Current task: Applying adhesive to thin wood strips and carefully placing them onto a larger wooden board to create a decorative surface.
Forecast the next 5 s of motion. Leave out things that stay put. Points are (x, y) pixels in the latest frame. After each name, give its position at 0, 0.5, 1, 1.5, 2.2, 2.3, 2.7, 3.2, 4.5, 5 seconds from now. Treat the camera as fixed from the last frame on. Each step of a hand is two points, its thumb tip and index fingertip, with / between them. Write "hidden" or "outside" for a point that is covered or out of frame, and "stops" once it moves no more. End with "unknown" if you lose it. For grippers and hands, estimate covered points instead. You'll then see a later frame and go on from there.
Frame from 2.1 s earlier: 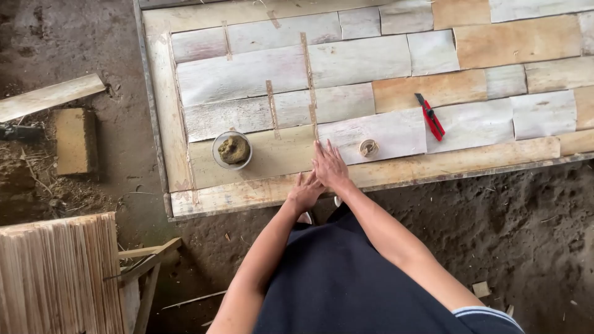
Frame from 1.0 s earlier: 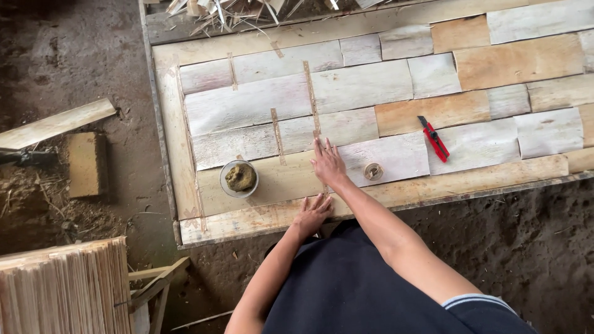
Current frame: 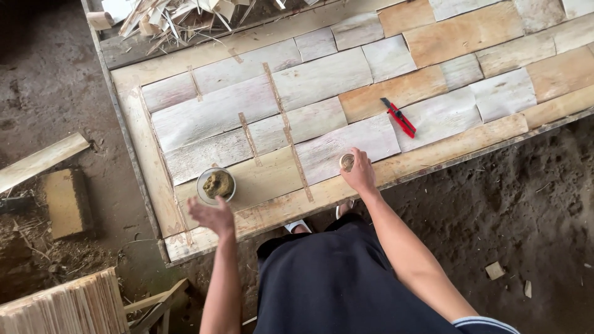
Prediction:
clear plastic cup with brown sponge: (216, 186) (239, 171) (309, 154) (312, 156) (335, 152) (336, 153) (336, 151) (336, 150) (339, 141) (339, 141)
small roll of brown paper tape: (347, 162) (420, 138) (428, 136) (428, 136) (428, 136) (428, 136) (428, 136) (428, 136) (428, 136) (423, 129)
left hand: (218, 196)/(195, 194) (234, 190)/(228, 180) (295, 170)/(292, 159) (299, 175)/(294, 166) (319, 164)/(315, 158) (319, 164)/(315, 158) (319, 164)/(314, 158) (322, 162)/(314, 157) (311, 163)/(315, 164) (339, 140)/(351, 154)
right hand: (343, 171)/(350, 150) (413, 145)/(427, 132) (369, 149)/(366, 123) (365, 148)/(361, 127) (367, 150)/(361, 133) (371, 151)/(362, 128) (372, 151)/(362, 130) (371, 152)/(365, 131) (430, 117)/(431, 120) (415, 137)/(421, 125)

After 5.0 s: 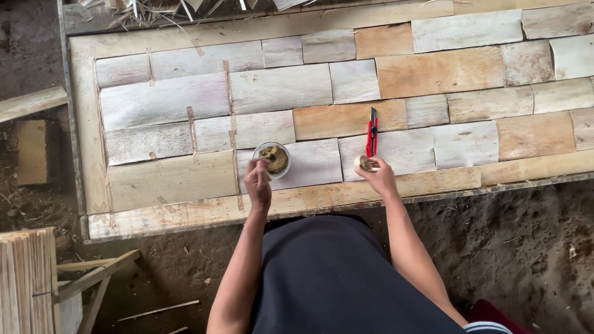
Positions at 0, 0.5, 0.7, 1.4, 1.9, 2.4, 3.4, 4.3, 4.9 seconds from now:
small roll of brown paper tape: (366, 165) (314, 166) (306, 165) (299, 163) (293, 165) stops
left hand: (261, 161)/(273, 177) (319, 188)/(308, 148) (311, 182)/(299, 149) (296, 162)/(302, 154) (298, 178)/(294, 147) (297, 185)/(299, 151) (294, 178)/(298, 146) (296, 172)/(297, 154) (295, 169)/(298, 156)
right hand: (353, 172)/(366, 160) (314, 178)/(314, 161) (319, 152)/(309, 165) (302, 168)/(299, 148) (295, 168)/(293, 154) (299, 176)/(302, 165) (302, 169)/(302, 165) (294, 167)/(298, 146) (307, 150)/(314, 132)

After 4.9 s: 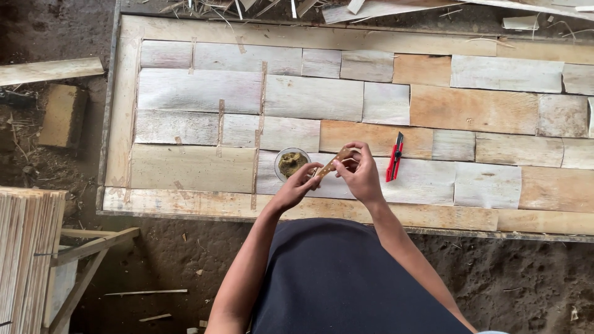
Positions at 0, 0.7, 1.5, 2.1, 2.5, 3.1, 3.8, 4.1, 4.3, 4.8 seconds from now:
left hand: (318, 179)/(322, 166) (323, 183)/(325, 168) (322, 190)/(328, 173) (323, 176)/(327, 170) (325, 181)/(329, 171) (323, 187)/(326, 176) (323, 173)/(328, 169) stops
right hand: (335, 163)/(345, 147) (328, 163)/(345, 136) (351, 146)/(350, 139) (329, 167)/(337, 148) (325, 169)/(336, 145) (352, 145)/(367, 134) (322, 176)/(332, 149) stops

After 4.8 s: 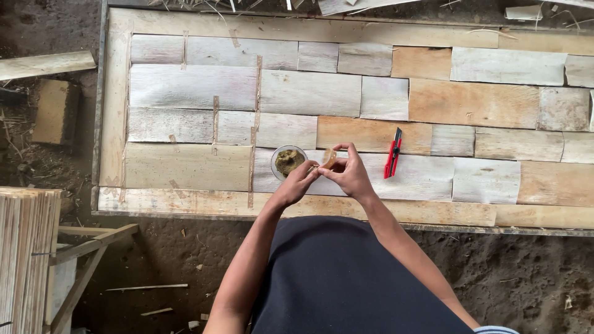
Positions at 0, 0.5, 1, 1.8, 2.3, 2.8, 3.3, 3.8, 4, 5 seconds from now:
small roll of brown paper tape: (311, 173) (305, 180) (237, 169) (219, 165) stops
strip of perforated brown tape: hidden (315, 150) (331, 156) (282, 155) (279, 155) (280, 152) (280, 151) (278, 156) (278, 156) (287, 167)
left hand: (321, 169)/(321, 168) (309, 169)/(326, 167) (249, 173)/(238, 161) (248, 159)/(250, 152) (279, 185)/(289, 167) (282, 190)/(288, 162) (285, 193)/(292, 162) (284, 193)/(293, 161) (282, 192)/(292, 161) (281, 189)/(287, 157)
right hand: (320, 172)/(333, 150) (314, 172)/(327, 152) (319, 161)/(325, 158) (287, 167)/(289, 164) (291, 168)/(293, 166) (285, 170)/(290, 176) (293, 171)/(289, 173) (296, 165)/(295, 175) (295, 170)/(293, 174) (299, 176)/(298, 177)

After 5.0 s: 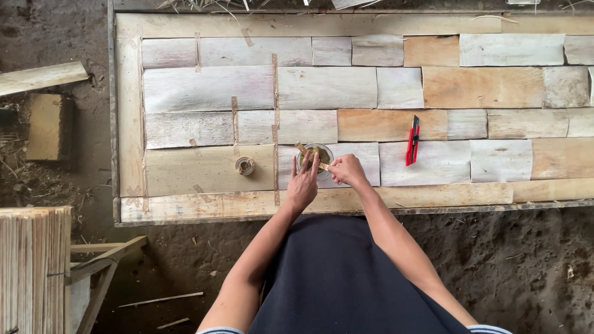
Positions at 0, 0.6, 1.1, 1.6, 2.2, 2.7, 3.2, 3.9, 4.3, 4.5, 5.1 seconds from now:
strip of perforated brown tape: (317, 162) (329, 166) (364, 146) (339, 150) (337, 142) (338, 141) (332, 137) (334, 182) (331, 175) (327, 170) (320, 160)
left hand: (311, 184)/(316, 152) (315, 184)/(317, 152) (315, 180)/(322, 162) (339, 151)/(342, 146) (335, 142)/(331, 128) (337, 141)/(331, 127) (330, 134)/(324, 125) (298, 148)/(300, 142) (304, 170)/(311, 165) (313, 175)/(318, 163) (322, 178)/(324, 164)
right hand: (331, 170)/(329, 171) (341, 167)/(342, 170) (368, 141)/(365, 151) (346, 150)/(350, 155) (347, 144)/(345, 135) (344, 139)/(342, 132) (336, 144)/(336, 136) (342, 184)/(347, 186) (330, 171)/(333, 173) (329, 166)/(334, 168) (321, 166)/(330, 166)

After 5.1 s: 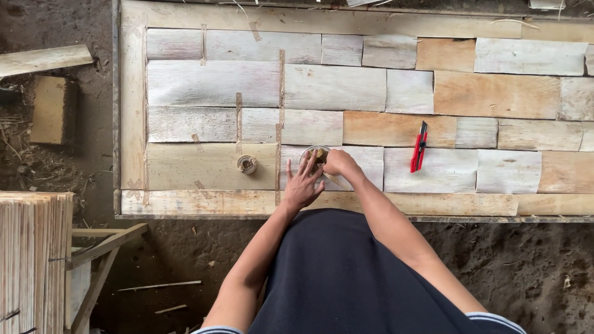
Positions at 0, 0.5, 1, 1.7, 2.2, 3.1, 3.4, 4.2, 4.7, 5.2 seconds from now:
strip of perforated brown tape: (322, 162) (327, 172) (334, 140) (334, 143) (335, 144) (336, 144) (337, 138) (335, 130) (338, 120) (331, 93)
left hand: (324, 181)/(326, 167) (322, 179)/(325, 168) (329, 140)/(326, 132) (333, 140)/(316, 133) (334, 139)/(316, 127) (336, 144)/(320, 131) (328, 135)/(312, 123) (330, 145)/(321, 127) (329, 151)/(322, 131) (325, 130)/(316, 120)
right hand: (323, 168)/(332, 168) (332, 169)/(334, 172) (340, 142)/(336, 140) (338, 137)/(335, 134) (335, 138)/(336, 131) (342, 140)/(340, 137) (341, 134)/(342, 133) (343, 124)/(344, 124) (347, 104)/(348, 102) (337, 67)/(336, 65)

